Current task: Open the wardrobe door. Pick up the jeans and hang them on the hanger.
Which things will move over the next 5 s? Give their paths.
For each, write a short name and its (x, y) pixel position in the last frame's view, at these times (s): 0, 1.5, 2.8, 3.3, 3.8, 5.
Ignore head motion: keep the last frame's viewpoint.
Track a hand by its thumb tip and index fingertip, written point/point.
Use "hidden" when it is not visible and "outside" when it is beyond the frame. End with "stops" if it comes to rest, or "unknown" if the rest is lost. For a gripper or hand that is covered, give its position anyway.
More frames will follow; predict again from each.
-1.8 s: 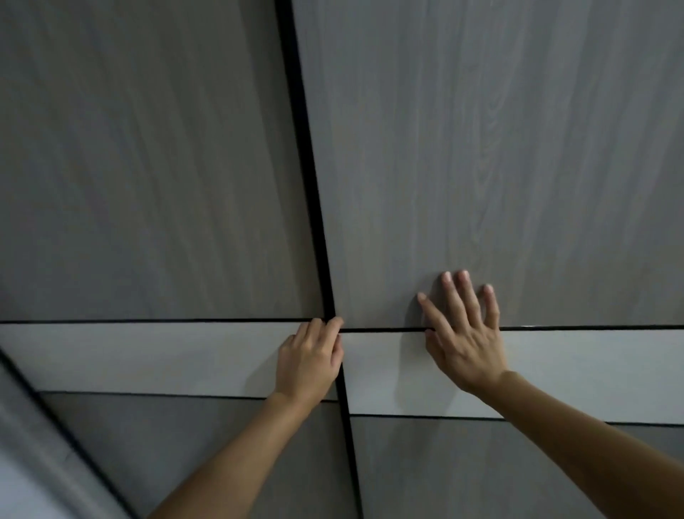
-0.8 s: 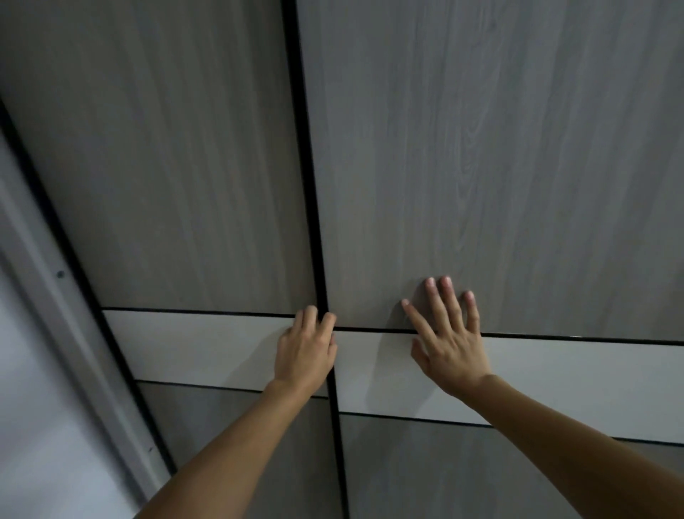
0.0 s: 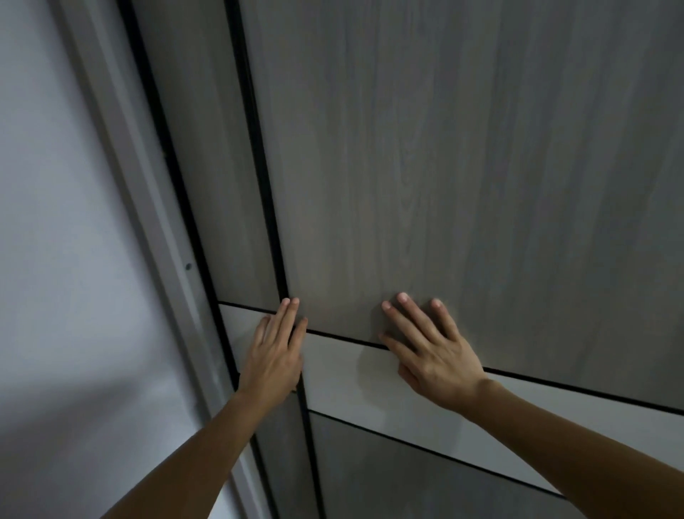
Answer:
grey sliding wardrobe door with white stripe: (481, 246) (426, 263) hidden hidden hidden hidden
left hand: (292, 351)/(297, 323) (391, 427)/(398, 421) unknown
right hand: (406, 357)/(390, 328) (544, 508)/(538, 481) unknown

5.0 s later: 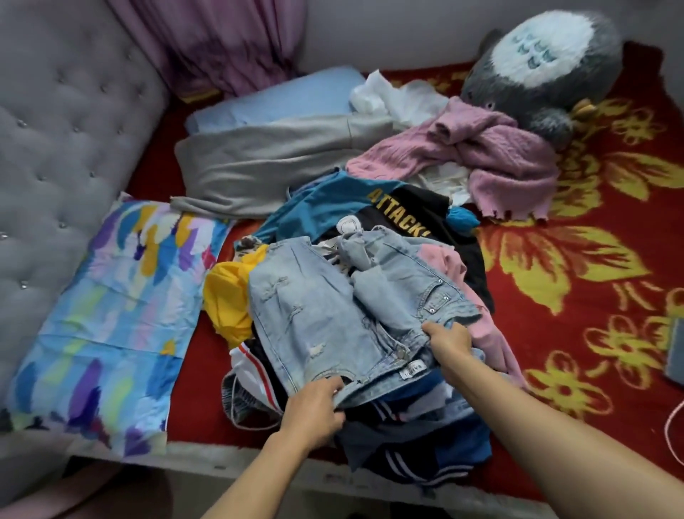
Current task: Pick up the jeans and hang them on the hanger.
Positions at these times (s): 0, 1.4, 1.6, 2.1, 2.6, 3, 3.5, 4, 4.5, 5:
light blue jeans: (353, 316) outside outside (372, 370) (373, 373) (384, 384) (430, 405) (501, 449) (532, 434) (597, 377)
left hand: (340, 408)/(344, 387) outside outside (324, 375)/(333, 374) (339, 357)/(352, 353) (381, 392)/(396, 390) (506, 381)/(507, 384) (572, 429)/(589, 440) (624, 405)/(630, 398) (656, 294)/(629, 268)
right hand: (426, 327)/(432, 332) outside outside (462, 361)/(460, 352) (407, 376)/(407, 359) (472, 449)/(476, 438) (567, 497)/(566, 488) outside outside outside

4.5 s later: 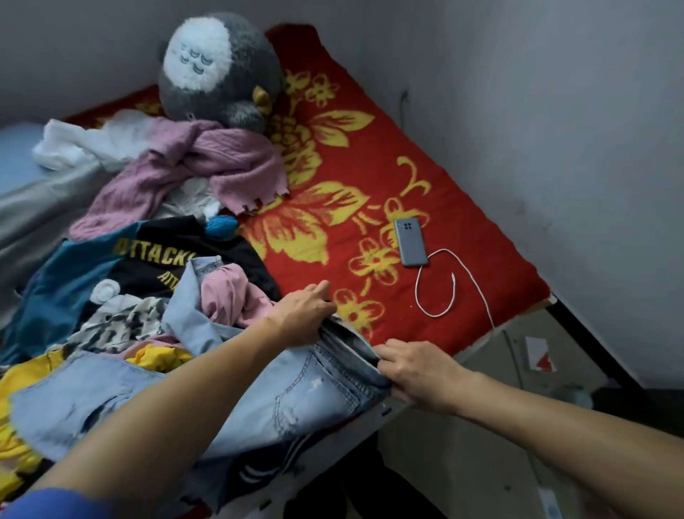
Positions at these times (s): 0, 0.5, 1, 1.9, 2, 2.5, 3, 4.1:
light blue jeans: (262, 396) (98, 405) hidden hidden hidden hidden hidden hidden
left hand: (322, 325)/(329, 316) outside unknown
right hand: (399, 393)/(397, 383) (209, 275)/(214, 248) unknown

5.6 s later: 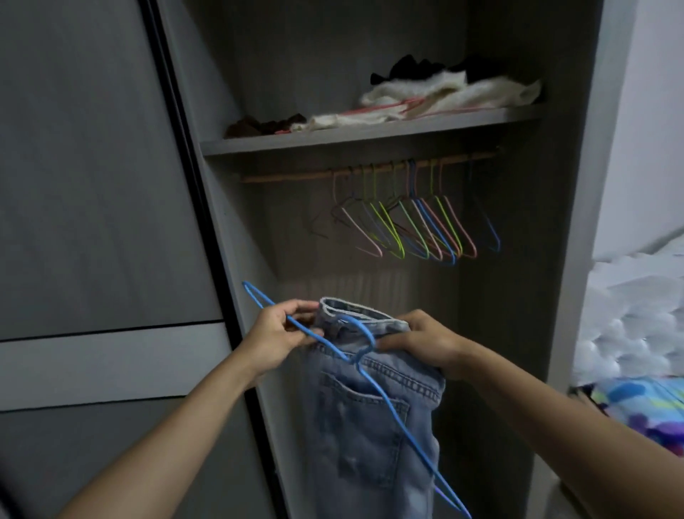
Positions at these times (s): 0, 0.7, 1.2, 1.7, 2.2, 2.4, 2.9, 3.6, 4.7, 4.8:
light blue jeans: (372, 423) (386, 387) (381, 373) (400, 477) (360, 501) (360, 482) (389, 473) (384, 461) (300, 331) (289, 306)
blue wire hanger: (361, 380) (325, 379) (313, 467) (334, 443) (327, 423) (314, 412) (323, 367) (337, 319) (285, 243) (270, 225)
left hand: (316, 337)/(321, 309) (244, 341)/(217, 322) (295, 395)/(304, 373) (316, 353)/(320, 344) (285, 379)/(277, 376) (262, 386)/(263, 378) (244, 372)/(270, 394) (329, 381)/(310, 389) (251, 294)/(247, 294) (243, 283)/(238, 283)
right hand: (375, 347)/(374, 346) (413, 265)/(406, 278) (403, 225)/(390, 240) (453, 396)/(461, 386) (380, 493)/(393, 516) (371, 443)/(379, 451) (386, 343)/(396, 362) (410, 302)/(410, 329) (317, 245)/(308, 247) (299, 230)/(288, 230)

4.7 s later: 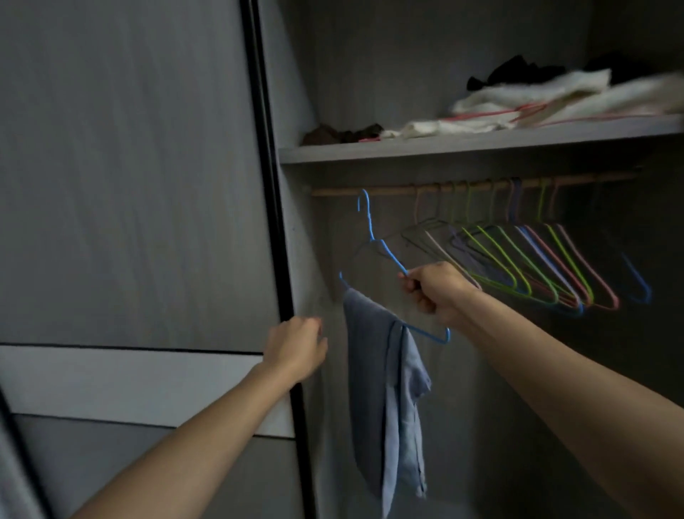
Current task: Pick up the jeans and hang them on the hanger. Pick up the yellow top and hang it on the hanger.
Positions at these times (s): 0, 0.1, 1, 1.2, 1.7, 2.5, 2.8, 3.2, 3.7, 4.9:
light blue jeans: (385, 391) (368, 352) (313, 338) (313, 338) (313, 338) hidden hidden hidden hidden hidden
blue wire hanger: (385, 278) (361, 252) (296, 239) (296, 239) (296, 239) hidden hidden hidden hidden hidden
pink wire hanger: (433, 246) (433, 246) (411, 248) (421, 253) (421, 248) outside hidden hidden hidden hidden
left hand: (324, 332)/(318, 330) (314, 317)/(307, 315) (320, 288)/(310, 295) (342, 295)/(334, 301) (356, 303)/(353, 298) outside unknown
right hand: (411, 279)/(401, 281) (384, 257)/(374, 256) (419, 242)/(428, 230) (431, 267)/(443, 259) (442, 258)/(445, 263) unknown

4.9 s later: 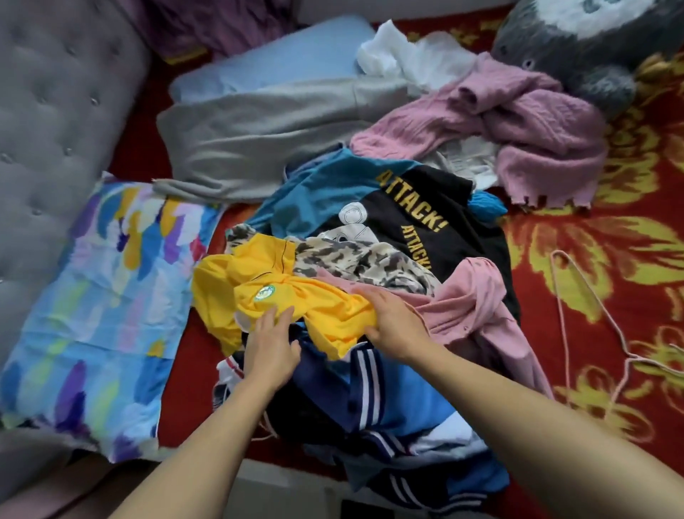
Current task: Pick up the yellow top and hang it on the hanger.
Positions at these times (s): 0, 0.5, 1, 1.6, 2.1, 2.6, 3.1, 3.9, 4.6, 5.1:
yellow top with white collar: (278, 294) (312, 284) (378, 218) (368, 318) (389, 315) (406, 352) (452, 334) outside (389, 431) (379, 385)
left hand: (296, 336)/(287, 301) (253, 269)/(258, 270) (245, 168)/(271, 175) (317, 355)/(307, 348) (470, 351)/(486, 299) (469, 354)/(483, 345) (492, 371)/(502, 420) unknown
right hand: (364, 328)/(356, 293) (377, 275)/(375, 282) (455, 101)/(447, 118) (389, 360)/(398, 375) (501, 393)/(490, 380) (538, 455)/(531, 438) (611, 390)/(621, 403) unknown

